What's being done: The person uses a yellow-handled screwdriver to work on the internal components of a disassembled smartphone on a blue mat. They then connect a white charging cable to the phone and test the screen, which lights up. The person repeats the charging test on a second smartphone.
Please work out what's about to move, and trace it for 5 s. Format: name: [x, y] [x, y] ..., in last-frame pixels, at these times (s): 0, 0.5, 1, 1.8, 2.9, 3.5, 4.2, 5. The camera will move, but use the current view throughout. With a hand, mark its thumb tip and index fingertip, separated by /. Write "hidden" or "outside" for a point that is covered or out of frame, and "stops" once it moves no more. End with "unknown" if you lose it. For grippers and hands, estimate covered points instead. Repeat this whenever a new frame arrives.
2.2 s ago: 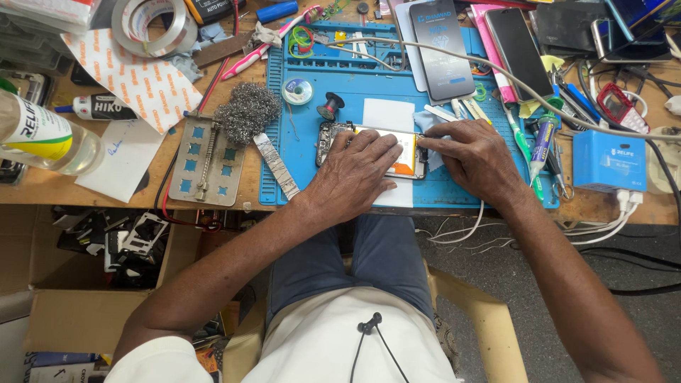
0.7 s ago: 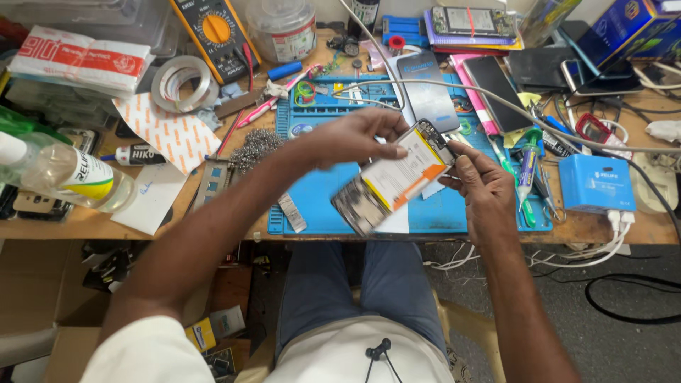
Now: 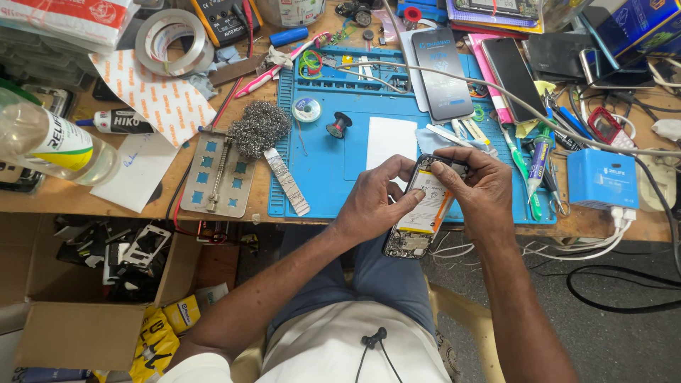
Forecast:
opened smartphone with exposed battery: [425, 207] [424, 211] [425, 212] [421, 217] [413, 220] [410, 225] [409, 211] [396, 163]
left hand: [422, 194]/[419, 174] [421, 196]/[419, 178] [422, 197]/[420, 178] [416, 183]/[414, 186] [412, 175]/[412, 181] [408, 176]/[411, 182] [400, 161]/[404, 161] [377, 178]/[373, 153]
right hand: [434, 170]/[437, 154] [431, 174]/[434, 161] [437, 175]/[438, 161] [426, 180]/[428, 168] [430, 179]/[423, 167] [426, 183]/[419, 168] [436, 184]/[438, 152] [437, 211]/[456, 170]

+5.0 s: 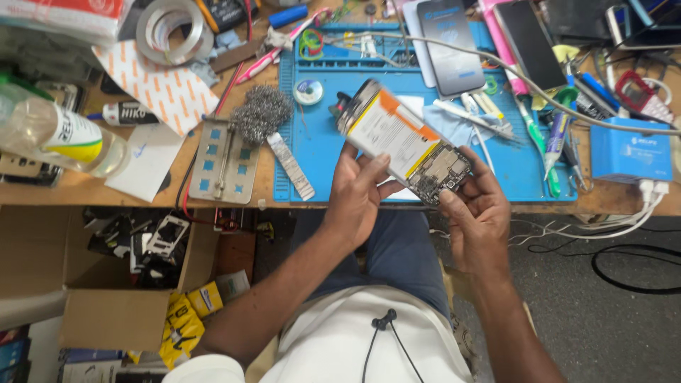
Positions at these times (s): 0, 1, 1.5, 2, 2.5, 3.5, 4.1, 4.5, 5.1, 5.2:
opened smartphone with exposed battery: [402, 143] [424, 179] [428, 179] [428, 178] [428, 179] [428, 178] [429, 178] [426, 178] [421, 173] [421, 174]
left hand: [383, 158]/[379, 133] [414, 190]/[420, 162] [417, 191]/[421, 162] [418, 190]/[423, 159] [418, 190]/[422, 159] [417, 190]/[421, 162] [419, 190]/[423, 162] [420, 172]/[425, 158] [425, 160]/[428, 149] [425, 160]/[428, 149]
right hand: [447, 190]/[466, 147] [445, 162]/[453, 130] [448, 157]/[454, 124] [441, 158]/[451, 123] [442, 158]/[453, 121] [441, 161]/[454, 120] [443, 161]/[454, 122] [442, 161]/[455, 121] [435, 160]/[453, 118] [435, 159]/[452, 117]

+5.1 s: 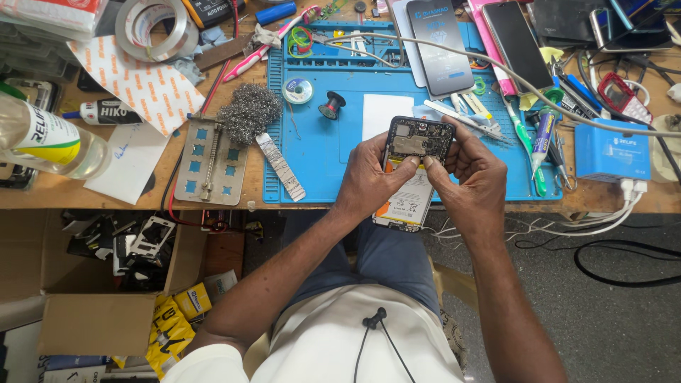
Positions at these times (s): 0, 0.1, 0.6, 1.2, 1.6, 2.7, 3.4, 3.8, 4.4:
opened smartphone with exposed battery: [412, 173] [412, 174] [410, 174] [417, 177] [416, 179] [420, 158] [341, 147] [320, 163] [330, 183]
left hand: [416, 161]/[419, 149] [416, 160]/[418, 149] [415, 160]/[419, 149] [409, 170]/[417, 150] [409, 170]/[417, 152] [405, 159]/[415, 146] [341, 169]/[362, 134] [320, 192]/[340, 155] [330, 220]/[355, 186]
right hand: [425, 161]/[443, 119] [425, 160]/[442, 118] [424, 161]/[439, 118] [429, 159]/[439, 119] [426, 159]/[437, 121] [445, 177]/[444, 154] [527, 266]/[520, 267] [500, 246]/[506, 241] [529, 222]/[538, 220]

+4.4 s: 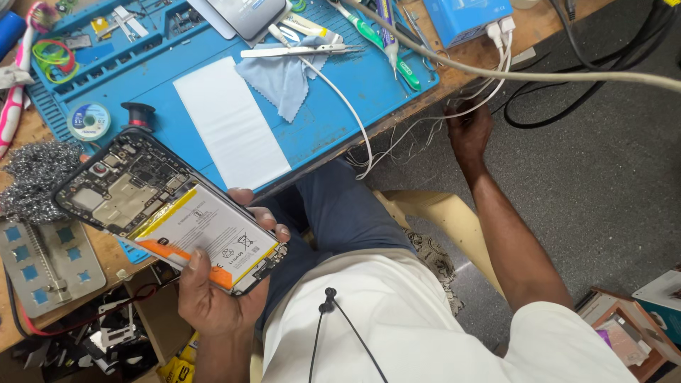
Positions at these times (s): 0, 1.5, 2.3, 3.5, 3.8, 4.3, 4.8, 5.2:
opened smartphone with exposed battery: [172, 213] [236, 219] [434, 201] [364, 200] [351, 186] [370, 169] [276, 206] [279, 232]
white charging cable: [463, 112] [450, 119] [490, 112] [440, 202] [428, 261] [425, 249] [468, 205] [453, 236]
left hand: [196, 252]/[213, 195] [245, 248]/[268, 193] [414, 229]/[436, 217] [361, 217]/[387, 188] [298, 204]/[372, 168] [360, 220]/[335, 171] [308, 238]/[305, 215] [301, 250]/[294, 236]
right hand: [447, 109]/[455, 103] [411, 147]/[418, 143] [523, 126]/[503, 133] outside [422, 231]/[411, 207] [393, 200]/[382, 177] [411, 191]/[395, 161] [368, 248]/[363, 204]

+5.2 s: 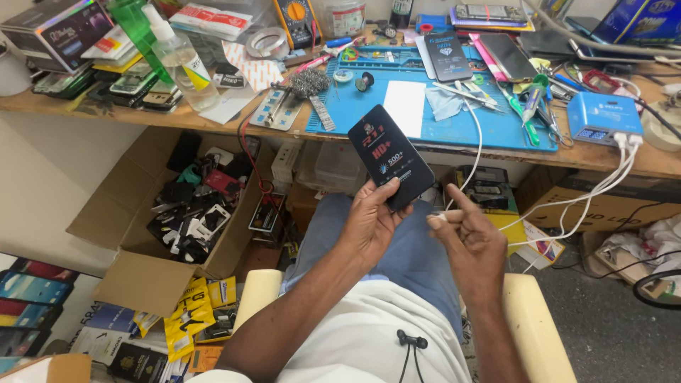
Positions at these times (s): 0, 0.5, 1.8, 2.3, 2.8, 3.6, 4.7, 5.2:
opened smartphone with exposed battery: [390, 157] [389, 159] [420, 155] [358, 166] [347, 158] [373, 177] stops
white charging cable: [516, 243] [511, 238] [501, 235] [478, 239] [467, 263] [519, 232] stops
left hand: [393, 179]/[394, 172] [393, 184]/[394, 177] [412, 172]/[369, 133] [331, 157]/[368, 138] [299, 150]/[365, 128] [334, 162]/[390, 154] [334, 167]/[383, 164] [336, 164]/[389, 155]
right hand: [435, 224]/[451, 191] [426, 216]/[428, 203] [426, 176]/[433, 166] [400, 218]/[393, 228] [470, 209]/[479, 194] [415, 213]/[416, 191] [398, 218]/[390, 205] [405, 208]/[403, 184]

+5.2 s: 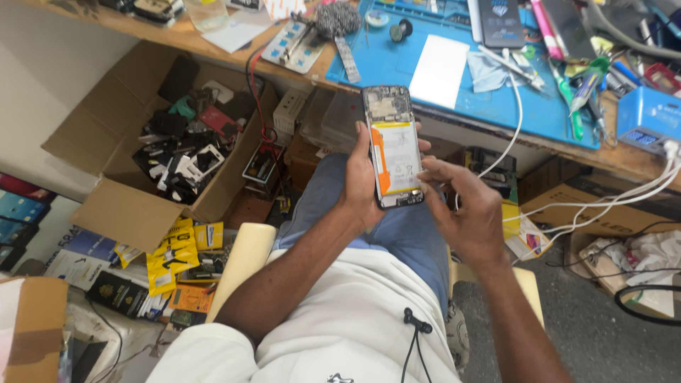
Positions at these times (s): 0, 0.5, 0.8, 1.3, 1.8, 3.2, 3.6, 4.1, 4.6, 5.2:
opened smartphone with exposed battery: [393, 147] [394, 146] [405, 155] [411, 160] [407, 158] [375, 137] [366, 139] [389, 145] [409, 160] [417, 167]
left hand: [355, 123]/[415, 123] [353, 128]/[415, 116] [370, 142]/[418, 128] [379, 152]/[423, 144] [375, 138]/[432, 136] [371, 134]/[396, 109] [364, 138]/[379, 108] [353, 131]/[409, 115] [378, 158]/[423, 149] [384, 163]/[426, 154]
right hand: [423, 185]/[429, 159] [416, 189]/[417, 166] [428, 151]/[432, 132] [428, 148]/[426, 152] [444, 151]/[437, 159] [466, 169]/[458, 173] [451, 174]/[443, 177] [470, 172]/[474, 149] [426, 163]/[433, 149] [437, 160]/[440, 148]

